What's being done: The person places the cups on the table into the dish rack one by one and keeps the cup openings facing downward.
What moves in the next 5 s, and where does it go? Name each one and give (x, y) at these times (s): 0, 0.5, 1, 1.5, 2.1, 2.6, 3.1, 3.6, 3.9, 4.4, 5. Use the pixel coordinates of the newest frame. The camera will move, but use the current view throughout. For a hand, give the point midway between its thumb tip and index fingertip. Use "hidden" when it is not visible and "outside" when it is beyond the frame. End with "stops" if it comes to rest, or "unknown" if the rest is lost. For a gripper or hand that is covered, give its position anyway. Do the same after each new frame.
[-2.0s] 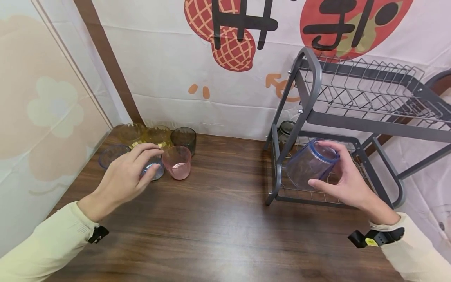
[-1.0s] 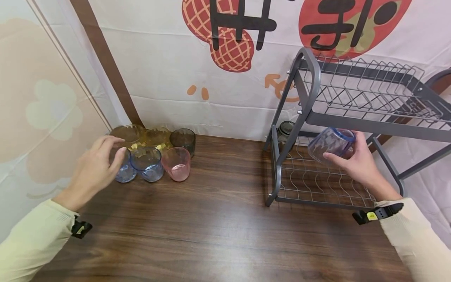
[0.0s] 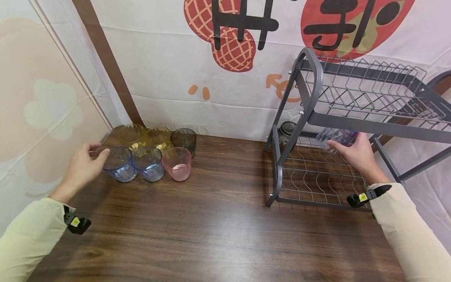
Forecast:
blue transparent cup: (335, 139) (335, 138) (330, 138) (325, 139) stops
blue transparent cup: (121, 164) (121, 164) (121, 164) (122, 164) (121, 164) (122, 164) (122, 164) (122, 164) (120, 163) (116, 160) (111, 154)
left hand: (95, 147) (99, 154) (102, 157) (104, 160) (103, 160) (103, 160) (103, 163) (101, 165) (100, 163) (97, 159) (95, 153)
right hand: (328, 132) (329, 128) (321, 134) (317, 132) (315, 133) (316, 133) (317, 132) (317, 132) (319, 129) (327, 124) (332, 124)

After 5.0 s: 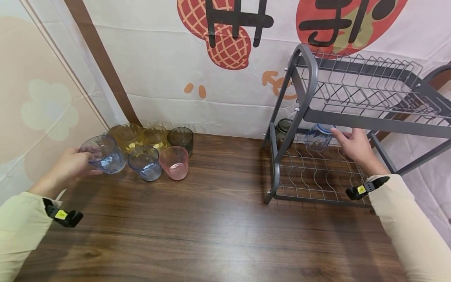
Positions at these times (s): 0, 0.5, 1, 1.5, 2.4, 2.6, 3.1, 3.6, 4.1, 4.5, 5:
blue transparent cup: (104, 155) (103, 150) (107, 146) (119, 143) (148, 146) (154, 148) (172, 151) (184, 157) (198, 164) (206, 170) (216, 177)
left hand: (91, 154) (89, 148) (95, 143) (108, 139) (136, 138) (142, 139) (159, 140) (173, 142) (187, 146) (195, 151) (204, 164)
right hand: (328, 121) (329, 122) (330, 125) (328, 134) (318, 149) (314, 152) (303, 160) (291, 166) (280, 170) (265, 168) (255, 160)

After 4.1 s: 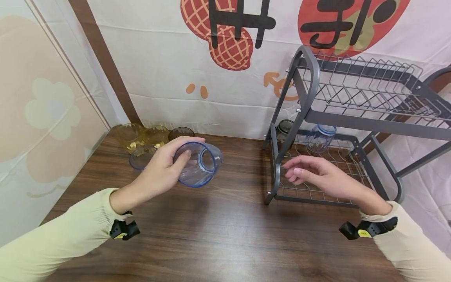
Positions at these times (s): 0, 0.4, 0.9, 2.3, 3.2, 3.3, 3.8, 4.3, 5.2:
blue transparent cup: (199, 164) (208, 170) (218, 177) (237, 178) (239, 179) (239, 179) (240, 179) (242, 178) (245, 176)
left hand: (189, 146) (197, 151) (206, 163) (227, 176) (228, 179) (228, 180) (227, 184) (227, 187) (230, 198)
right hand: (281, 170) (267, 168) (256, 160) (230, 167) (229, 172) (229, 172) (230, 172) (231, 173) (233, 175)

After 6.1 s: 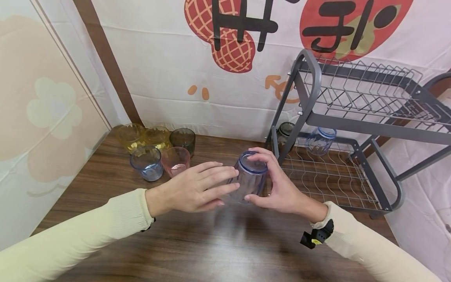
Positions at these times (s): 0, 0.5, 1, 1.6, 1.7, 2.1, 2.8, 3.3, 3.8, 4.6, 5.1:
blue transparent cup: (249, 177) (257, 178) (269, 180) (289, 176) (292, 176) (306, 172) (328, 159) (340, 150) (353, 145) (363, 135) (356, 140)
left hand: (222, 194) (209, 184) (189, 170) (164, 155) (159, 152) (140, 143) (126, 143) (125, 146) (128, 151) (135, 158) (135, 158)
right hand: (238, 178) (248, 179) (261, 181) (282, 176) (286, 174) (300, 170) (322, 157) (334, 145) (346, 135) (357, 129) (351, 129)

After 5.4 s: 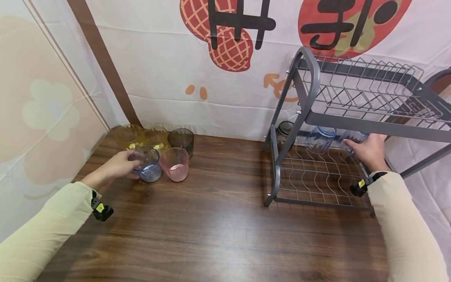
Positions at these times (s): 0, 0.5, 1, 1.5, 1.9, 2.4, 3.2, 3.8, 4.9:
blue transparent cup: (147, 164) (147, 165) (147, 165) (147, 165) (148, 165) (147, 166) (147, 166) (141, 165) (133, 153)
left hand: (133, 159) (133, 160) (133, 159) (133, 159) (134, 160) (133, 159) (131, 159) (126, 159) (117, 149)
right hand: (349, 129) (347, 136) (345, 135) (346, 137) (346, 138) (348, 136) (347, 129) (349, 126) (339, 138)

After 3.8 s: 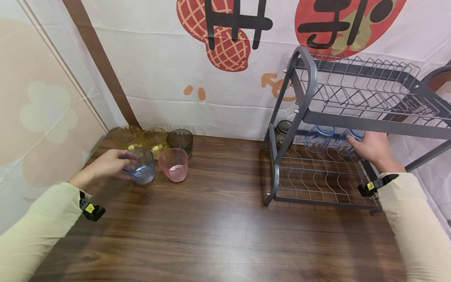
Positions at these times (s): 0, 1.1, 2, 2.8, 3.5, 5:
blue transparent cup: (140, 166) (129, 155) (130, 149) (150, 150) (174, 158) (212, 171)
left hand: (125, 161) (116, 150) (117, 144) (137, 143) (162, 147) (197, 157)
right hand: (347, 125) (337, 137) (318, 153) (299, 166) (276, 176) (236, 159)

